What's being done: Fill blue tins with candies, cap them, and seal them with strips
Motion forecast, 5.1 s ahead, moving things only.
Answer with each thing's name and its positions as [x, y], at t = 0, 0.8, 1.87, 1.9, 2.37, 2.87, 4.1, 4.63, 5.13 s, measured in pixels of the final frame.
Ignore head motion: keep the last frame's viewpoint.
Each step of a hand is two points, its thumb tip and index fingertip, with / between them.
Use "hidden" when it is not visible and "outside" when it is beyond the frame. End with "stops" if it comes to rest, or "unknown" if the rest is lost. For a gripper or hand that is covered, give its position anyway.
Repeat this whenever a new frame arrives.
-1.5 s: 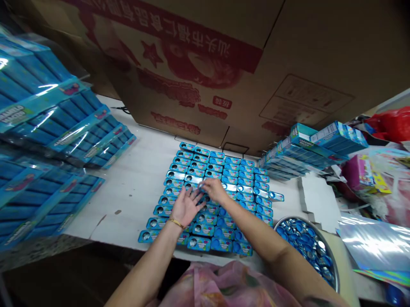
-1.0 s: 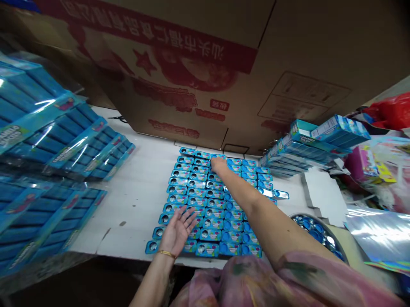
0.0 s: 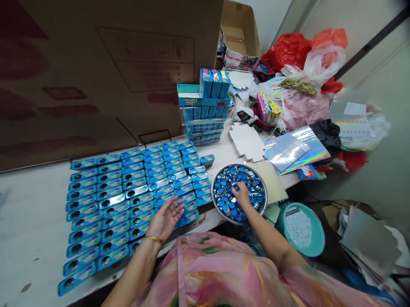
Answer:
handful of blue and silver caps: [236, 188] [149, 217] [106, 240] [108, 239] [95, 243] [90, 236] [79, 242] [83, 248] [84, 245]
left hand: [172, 201]/[177, 197] [140, 206]/[147, 204] [101, 226]/[108, 224] [103, 224]/[110, 224] [92, 230]/[100, 222] [81, 230]/[90, 221] [70, 237]/[75, 228] [75, 243]/[82, 233] [77, 240]/[83, 231]
right hand: [233, 188]/[233, 185] [148, 210]/[139, 210] [113, 204]/[114, 199] [108, 209]/[110, 205] [124, 184]/[124, 182] [109, 199]/[109, 195] [124, 178]/[124, 169] [141, 219]/[139, 221] [135, 203]/[132, 193]

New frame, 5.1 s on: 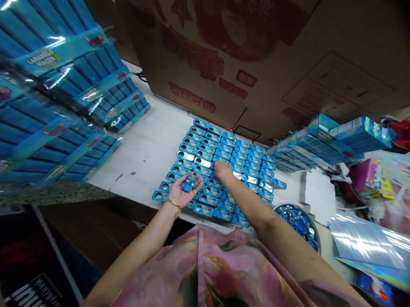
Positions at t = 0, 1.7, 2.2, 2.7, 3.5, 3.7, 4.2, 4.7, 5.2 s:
handful of blue and silver caps: [189, 183] [188, 194] [188, 199] [183, 198] [178, 198] [182, 197] [186, 199] [173, 202] [168, 204]
left hand: [188, 176]/[192, 174] [190, 188]/[195, 184] [191, 193]/[198, 188] [183, 190]/[190, 184] [178, 191]/[183, 185] [181, 190]/[185, 187] [186, 191]/[189, 189] [173, 194]/[177, 190] [165, 196]/[169, 194]

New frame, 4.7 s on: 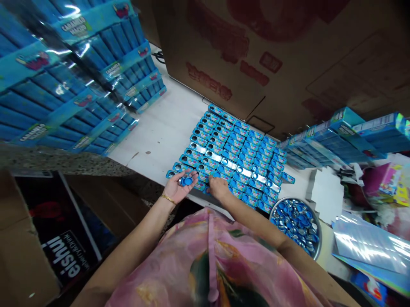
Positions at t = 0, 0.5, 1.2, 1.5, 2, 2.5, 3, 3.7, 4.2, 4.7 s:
handful of blue and silver caps: [185, 180] [180, 182] [165, 177] [162, 175] [168, 179] [174, 183] [180, 186] [177, 175] [174, 171] [178, 171]
left hand: [186, 173]/[190, 170] [178, 174]/[182, 172] [163, 171]/[167, 168] [161, 168]/[165, 166] [187, 189]/[189, 184] [180, 175]/[186, 178] [182, 177]/[185, 178] [176, 167]/[180, 167] [175, 169]/[177, 167] [175, 163]/[184, 165]
right hand: [209, 188]/[210, 180] [193, 177]/[190, 178] [190, 178]/[189, 173] [193, 178]/[194, 175] [192, 179]/[193, 172] [181, 190]/[179, 186] [193, 179]/[189, 178] [184, 178]/[182, 173] [204, 167]/[204, 161] [200, 166]/[202, 161]

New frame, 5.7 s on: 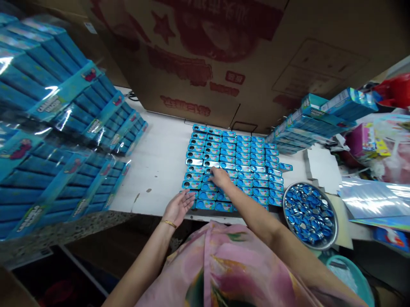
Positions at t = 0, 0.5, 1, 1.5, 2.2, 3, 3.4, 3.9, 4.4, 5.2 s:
handful of blue and silver caps: hidden hidden [312, 212] [290, 202] [192, 193] [178, 193] [185, 189] [176, 186] [178, 177] [184, 179]
left hand: [186, 193]/[189, 190] [195, 189]/[197, 187] [226, 198]/[229, 196] [277, 198]/[286, 202] [192, 184]/[196, 185] [182, 179]/[182, 181] [187, 174]/[190, 178] [178, 174]/[182, 176] [177, 171]/[179, 169] [182, 169]/[186, 169]
right hand: [215, 176]/[217, 171] [288, 201]/[302, 204] [311, 211]/[309, 206] [294, 205]/[289, 196] [218, 181]/[214, 178] [209, 172]/[211, 163] [191, 179]/[191, 177] [208, 161]/[210, 161] [205, 164]/[207, 158] [187, 177]/[182, 175]

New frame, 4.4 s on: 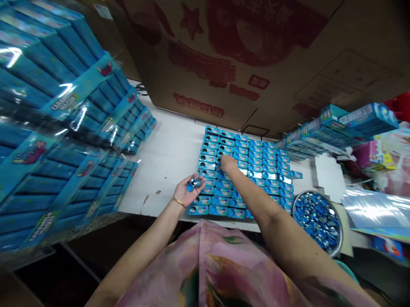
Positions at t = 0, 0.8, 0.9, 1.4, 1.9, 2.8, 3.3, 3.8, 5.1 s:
handful of blue and silver caps: [194, 183] [200, 185] [202, 184] [201, 182] [198, 178] [203, 181] [200, 177] [195, 176] [198, 169]
left hand: [193, 177]/[196, 175] [197, 174]/[203, 175] [199, 174]/[206, 175] [202, 176]/[205, 173] [191, 169]/[200, 169] [205, 173]/[205, 172] [200, 169]/[204, 169] [195, 169]/[199, 167] [195, 168]/[196, 161]
right hand: [219, 168]/[220, 162] [204, 184]/[198, 181] [205, 181]/[201, 178] [221, 160]/[220, 158] unknown

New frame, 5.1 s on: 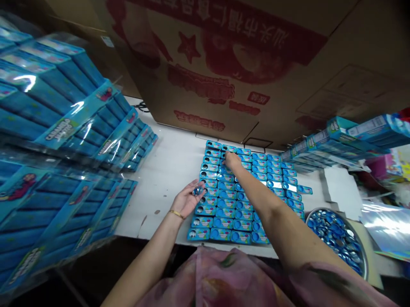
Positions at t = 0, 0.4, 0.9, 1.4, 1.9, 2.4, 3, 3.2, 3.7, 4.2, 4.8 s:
left hand: [195, 189]/[196, 182] [201, 186]/[203, 181] [202, 188]/[203, 182] [196, 182]/[198, 176] [193, 189]/[195, 181] [187, 191]/[189, 183] [182, 185]/[190, 183] [180, 181]/[191, 181] [161, 208]/[166, 202] [164, 226]/[165, 216] [166, 224]/[168, 218]
right hand: [223, 164]/[225, 157] [202, 192]/[197, 188] [226, 156]/[226, 154] [216, 160]/[216, 156] [225, 148]/[223, 147] [224, 150]/[225, 143] [202, 165]/[200, 160] [188, 194]/[184, 192] [209, 144]/[209, 139] [208, 146]/[209, 140] [294, 197]/[301, 190]

